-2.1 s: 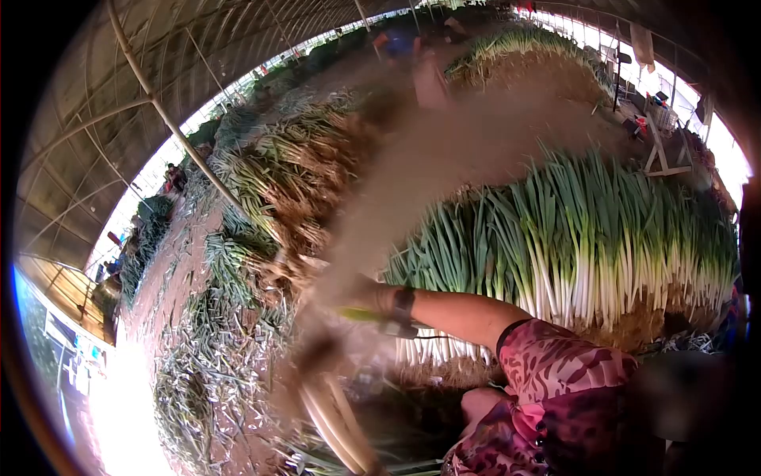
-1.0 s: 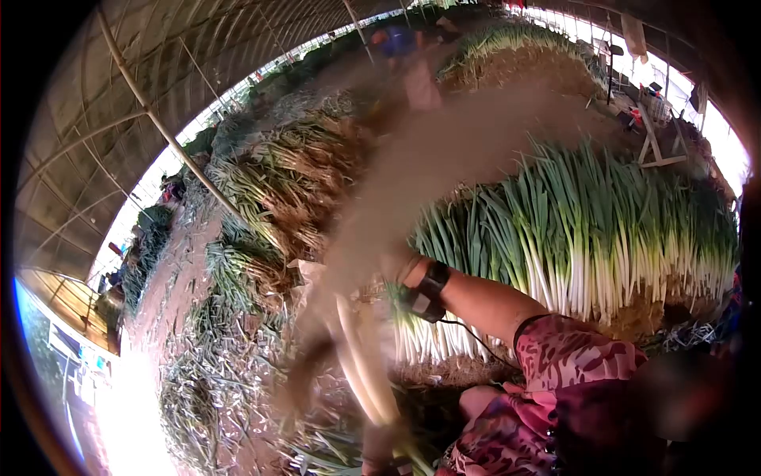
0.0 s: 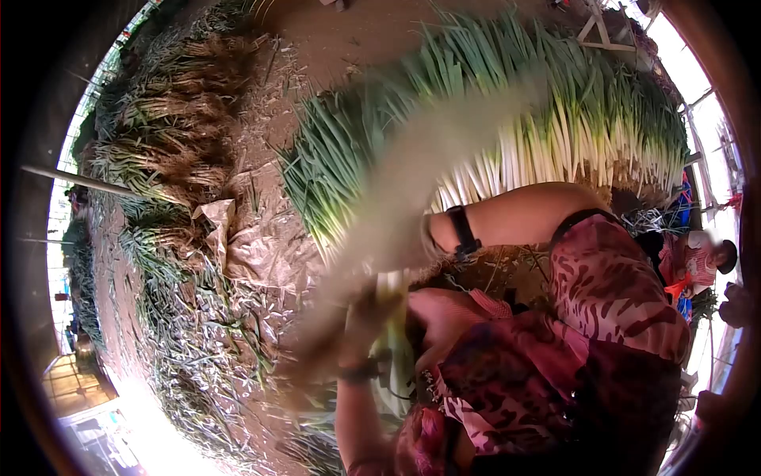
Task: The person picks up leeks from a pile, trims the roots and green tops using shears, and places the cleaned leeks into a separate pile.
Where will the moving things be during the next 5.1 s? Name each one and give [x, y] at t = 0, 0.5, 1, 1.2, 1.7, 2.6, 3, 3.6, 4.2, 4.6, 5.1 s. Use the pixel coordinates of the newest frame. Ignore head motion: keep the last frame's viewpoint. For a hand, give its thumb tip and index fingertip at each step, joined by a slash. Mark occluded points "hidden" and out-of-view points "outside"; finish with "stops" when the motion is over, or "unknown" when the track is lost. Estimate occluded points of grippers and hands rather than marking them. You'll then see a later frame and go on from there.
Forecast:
bunch of peeled leeks: [392, 271] [485, 150] [466, 146] [453, 156] hidden hidden hidden hidden hidden hidden hidden
air peeling gun with hose: hidden hidden hidden hidden hidden hidden hidden [349, 376] [306, 408] [323, 428] [308, 395]
loose leek leaf: hidden hidden hidden hidden hidden [338, 305] [325, 319] [297, 358] hidden hidden hidden
left hand: [384, 299]/[377, 281] [395, 277]/[389, 267] [417, 340]/[413, 339] [413, 343]/[412, 344] [391, 370]/[391, 369] [424, 360]/[431, 360] [397, 361]/[398, 357] [346, 374]/[348, 369] [357, 415]/[360, 411] [351, 424]/[356, 425] [316, 430]/[320, 432]
right hand: [387, 257]/[383, 249] [476, 160]/[488, 155] [462, 167]/[474, 164] [456, 169]/[465, 155] [454, 292]/[458, 283] [359, 315]/[361, 311] [326, 327]/[333, 326] [294, 359]/[299, 355] [304, 414]/[309, 412] [324, 430]/[325, 426] [312, 402]/[317, 399]

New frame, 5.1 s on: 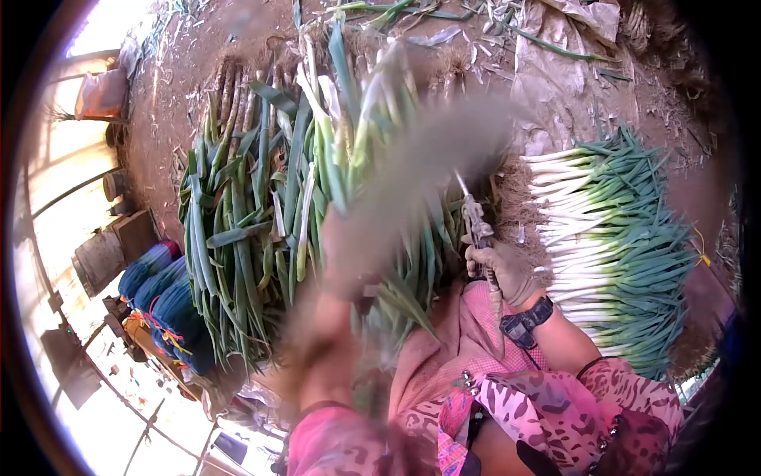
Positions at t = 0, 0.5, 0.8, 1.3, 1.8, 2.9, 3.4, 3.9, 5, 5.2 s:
air peeling gun with hose: [478, 232] [406, 250] [408, 248] [387, 258] [387, 236] [505, 182] [433, 282] [389, 290] [370, 303] [358, 255]
thin leek piece: [319, 107] [316, 127] [338, 145] [219, 157] hidden hidden hidden hidden hidden hidden
leek: hidden hidden hidden hidden [323, 132] hidden [285, 206] [337, 199] [324, 222] [328, 221]
left hand: [353, 208]/[340, 206] [325, 184]/[300, 172] [343, 211]/[345, 208] [255, 166]/[239, 156] [346, 207]/[327, 208] [334, 218]/[332, 217] [310, 251]/[315, 238] [363, 253]/[355, 235] [355, 265]/[338, 235] [351, 264]/[342, 239]
right hand: [471, 253]/[462, 244] [401, 261]/[406, 253] [405, 270]/[405, 258] [381, 270]/[390, 256] [381, 271]/[399, 234] [512, 204]/[516, 158] [429, 324]/[428, 299] [391, 320]/[400, 299] [369, 321]/[370, 297] [350, 273]/[356, 251]

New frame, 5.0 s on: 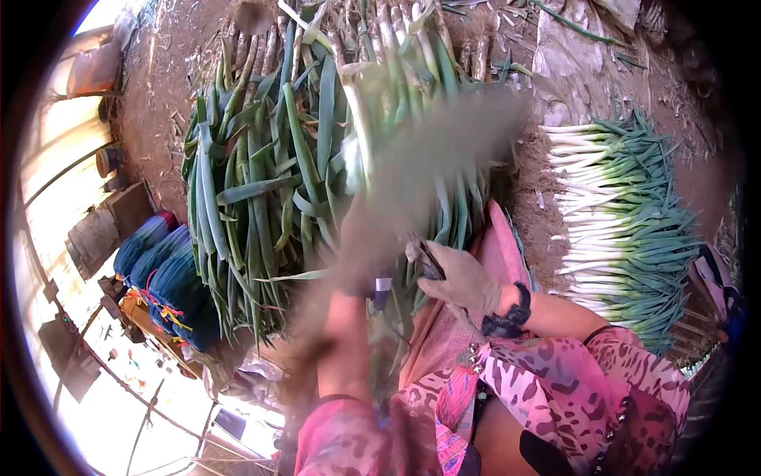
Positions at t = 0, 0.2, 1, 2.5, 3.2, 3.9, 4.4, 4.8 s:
air peeling gun with hose: [423, 258] [407, 205] hidden [437, 237] [425, 244] [415, 176] [424, 174] [436, 194]
leek: [367, 167] [371, 167] [361, 156] [306, 97] stops
leek: hidden hidden hidden [366, 137] [371, 132] [379, 129] [341, 130] [286, 109]
left hand: [400, 217]/[379, 183] [395, 217]/[382, 189] [378, 226]/[392, 223] [363, 167]/[357, 168] [368, 168]/[372, 165] [389, 190]/[385, 180] [361, 212]/[353, 205] [358, 162]/[345, 148]
right hand: [423, 278]/[421, 251] [399, 225]/[403, 201] [379, 166]/[387, 160] [444, 259]/[439, 235] [429, 271]/[427, 248] [406, 181]/[413, 173] [420, 186]/[420, 170] [434, 211]/[433, 190]

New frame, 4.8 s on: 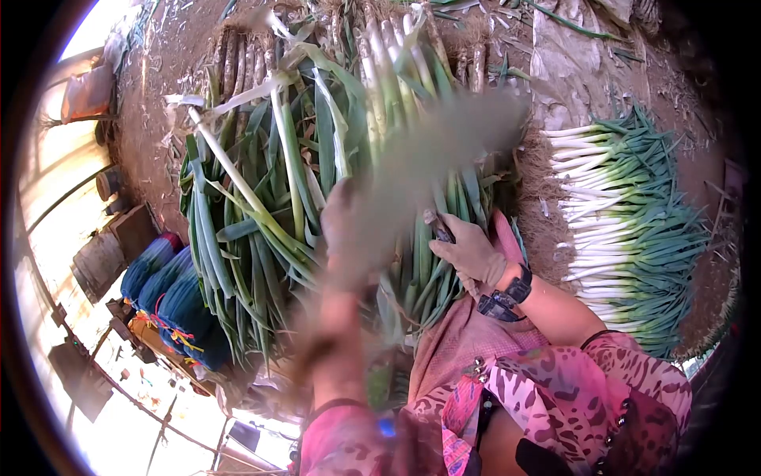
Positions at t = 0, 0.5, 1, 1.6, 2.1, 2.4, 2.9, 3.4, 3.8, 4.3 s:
air peeling gun with hose: [438, 227] [445, 264] [421, 268] [405, 213] [378, 142] [414, 233] [444, 227] [448, 217] [442, 241] [439, 276]
leek: hidden [359, 172] [356, 184] [362, 187] [358, 180] [350, 179] [251, 176] [263, 178] stops
leek: hidden hidden hidden hidden hidden hidden hidden [396, 130] [375, 158] [370, 167]
left hand: [357, 197]/[342, 182] [378, 202]/[378, 199] [378, 223]/[375, 212] [395, 215]/[381, 197] [372, 209]/[380, 211] [358, 216]/[369, 217] [291, 192]/[274, 181] [406, 165]/[396, 163] [399, 208]/[383, 191] [389, 218]/[379, 201]
right hand: [437, 246]/[434, 222] [451, 290]/[445, 268] [424, 288]/[425, 272] [397, 227]/[403, 208] [376, 173]/[388, 162] [410, 252]/[410, 233] [446, 254]/[444, 233] [437, 236]/[455, 203] [448, 276]/[455, 227] [449, 303]/[441, 262]

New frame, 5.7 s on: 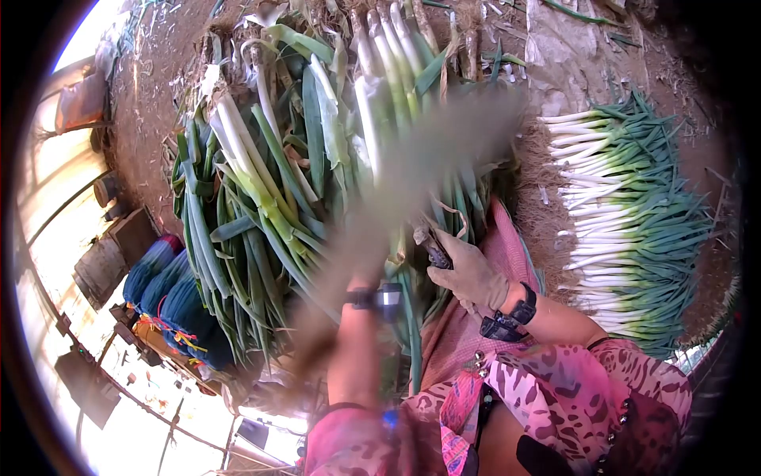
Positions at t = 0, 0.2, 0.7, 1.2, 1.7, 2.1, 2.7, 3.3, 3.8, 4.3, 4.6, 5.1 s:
air peeling gun with hose: [432, 248] [431, 277] [435, 255] [439, 233] [443, 212] [443, 236] [439, 248] [432, 236] [443, 262] [441, 265] [436, 222] [440, 236]
leek: [376, 169] [362, 178] [340, 230] [302, 217] [353, 154] stops
leek: hidden hidden hidden hidden [381, 126] [356, 144] [351, 144] [357, 154] [360, 157] [362, 155] [368, 154] [366, 164]
left hand: [380, 218]/[382, 214] [361, 225]/[368, 224] [366, 269]/[354, 261] [342, 273]/[314, 261] [414, 176]/[394, 168] [374, 185]/[377, 186] [360, 169]/[351, 153] [343, 166]/[383, 167] [338, 175]/[355, 168] [355, 171]/[359, 165] [384, 185]/[384, 183] [365, 194]/[379, 203]
right hand: [433, 268]/[426, 219] [446, 304]/[433, 269] [375, 212]/[371, 183] [391, 197]/[397, 178] [445, 232]/[441, 203] [447, 263]/[435, 226] [439, 267]/[436, 227] [433, 256]/[431, 218] [452, 298]/[449, 255] [450, 299]/[450, 251] [435, 248]/[435, 209] [438, 252]/[433, 219]

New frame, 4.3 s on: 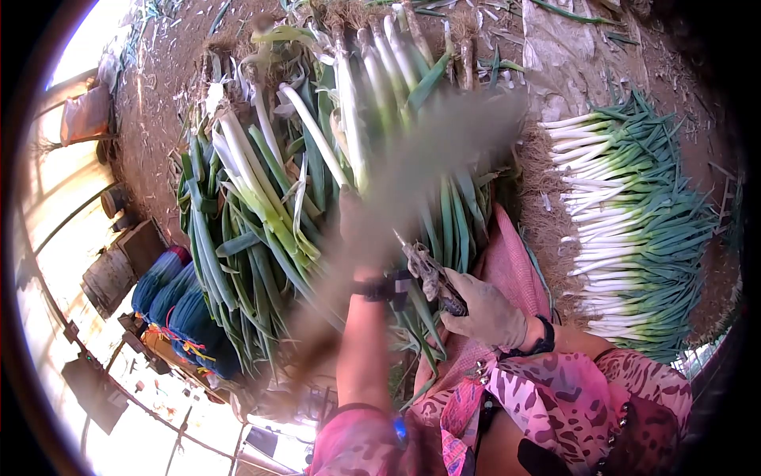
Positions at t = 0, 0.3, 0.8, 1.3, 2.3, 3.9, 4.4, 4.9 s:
air peeling gun with hose: [435, 280] [430, 238] [435, 251] [434, 242] [434, 225] [439, 214] [437, 244] [425, 226]
leek: [359, 173] [365, 172] [364, 180] [371, 182] [274, 238] [321, 220] stops
leek: hidden hidden hidden hidden hidden [395, 160] [368, 159] [372, 161]
left hand: [351, 189]/[356, 183] [379, 203]/[381, 200] [363, 210]/[377, 219] [366, 232]/[391, 240] [279, 329]/[288, 322] [401, 207]/[408, 206] [392, 218]/[386, 208] [386, 211]/[384, 202]
right hand: [444, 313]/[445, 266] [429, 263]/[429, 225] [432, 267]/[428, 235] [395, 163]/[400, 143] [443, 243]/[438, 209] [435, 229]/[432, 205] [439, 267]/[437, 232] [417, 242]/[423, 215]

